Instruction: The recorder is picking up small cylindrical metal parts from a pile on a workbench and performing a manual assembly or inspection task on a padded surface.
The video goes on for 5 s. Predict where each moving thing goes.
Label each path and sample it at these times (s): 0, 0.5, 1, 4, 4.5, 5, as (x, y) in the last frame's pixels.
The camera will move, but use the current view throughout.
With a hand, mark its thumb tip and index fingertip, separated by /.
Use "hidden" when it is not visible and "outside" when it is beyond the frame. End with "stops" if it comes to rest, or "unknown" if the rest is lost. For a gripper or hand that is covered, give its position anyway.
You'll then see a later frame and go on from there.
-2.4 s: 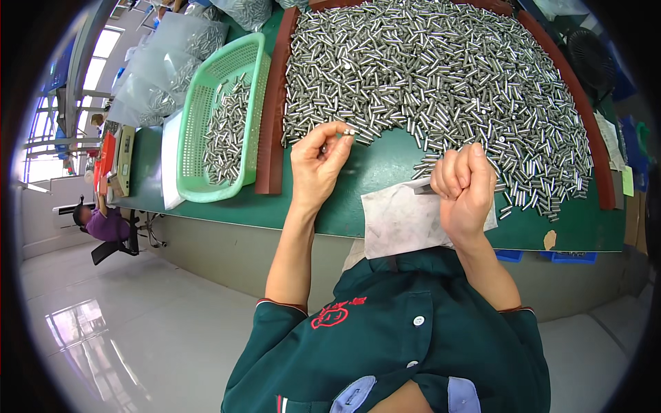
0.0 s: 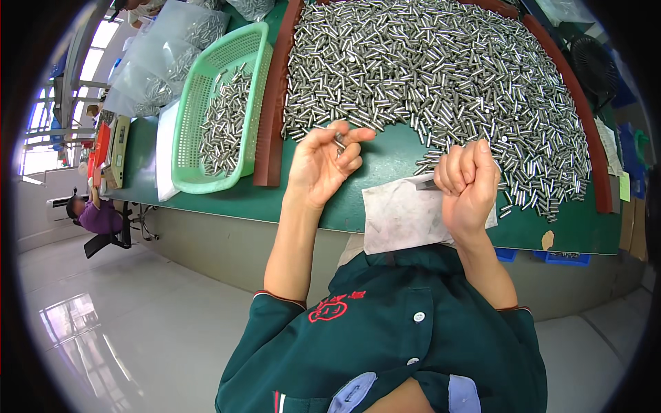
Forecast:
left hand: (331, 128)/(342, 131) (373, 132)/(346, 146) (359, 137)/(350, 140) (334, 117)/(339, 128) (360, 135)/(344, 133) (352, 121)/(336, 126)

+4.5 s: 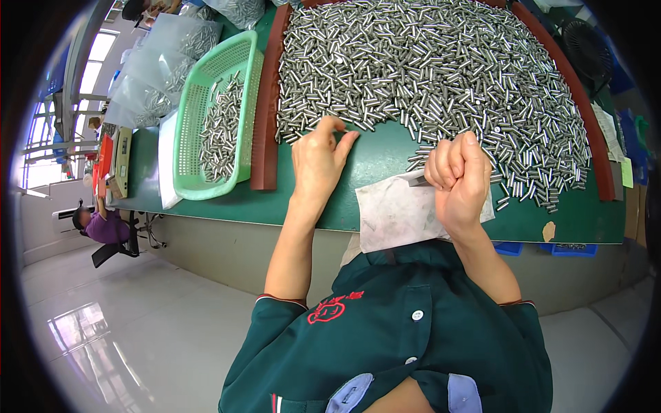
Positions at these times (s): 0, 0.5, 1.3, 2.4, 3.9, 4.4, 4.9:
small steel pin: hidden hidden hidden (332, 141) (400, 186) (399, 186) (396, 181)
left hand: (352, 135)/(337, 134) (343, 121)/(328, 127) (287, 131)/(289, 124) (327, 142)/(335, 132) (390, 190)/(388, 187) (390, 191)/(389, 188) (386, 186)/(384, 179)

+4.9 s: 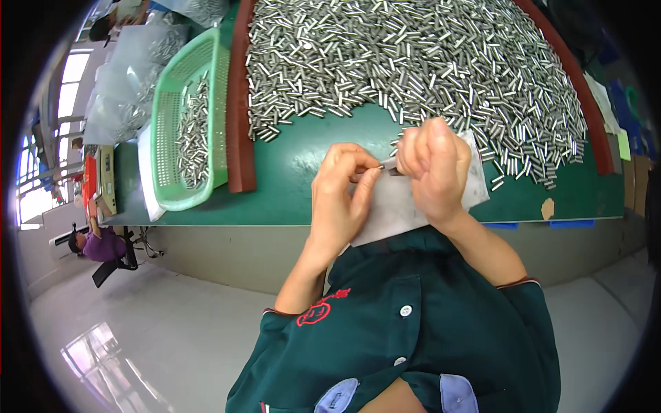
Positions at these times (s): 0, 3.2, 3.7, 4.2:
left hand: (370, 172)/(367, 166) (305, 119)/(318, 111) (302, 121)/(308, 115) (324, 134)/(323, 123)

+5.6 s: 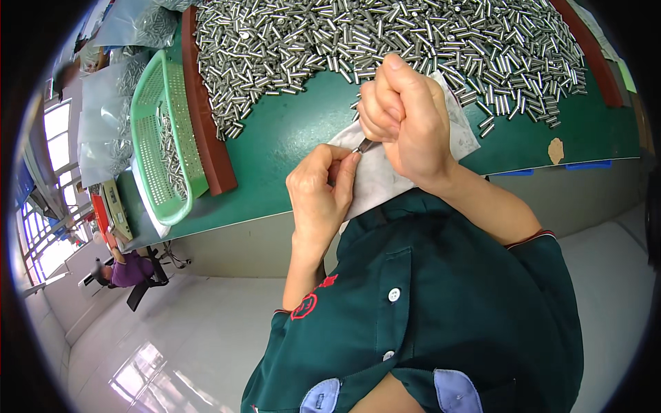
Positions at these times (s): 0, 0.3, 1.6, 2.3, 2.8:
small steel pin: (356, 151) (356, 152) (277, 148) hidden hidden
left hand: (351, 157)/(342, 162) (352, 158)/(342, 162) (266, 143)/(278, 136) (277, 103)/(272, 105) (267, 110)/(273, 98)

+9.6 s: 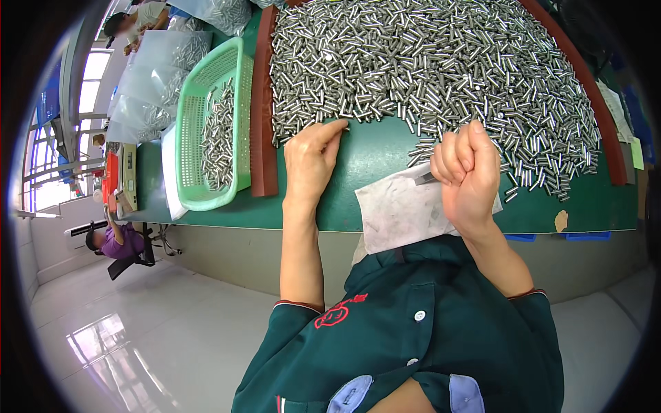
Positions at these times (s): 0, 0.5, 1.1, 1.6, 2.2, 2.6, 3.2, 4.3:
metal scraper blade tool: hidden hidden (428, 179) (422, 190) (421, 189) (420, 189) hidden (416, 189)
small steel pin: (346, 128) (346, 131) (390, 175) (404, 191) (403, 191) (403, 190) (402, 190) hidden
left hand: (335, 132)/(339, 125) (341, 134)/(340, 132) (381, 180)/(377, 179) (398, 194)/(392, 193) (398, 195)/(391, 197) (398, 194)/(391, 194) (396, 194)/(390, 195) (355, 122)/(352, 126)

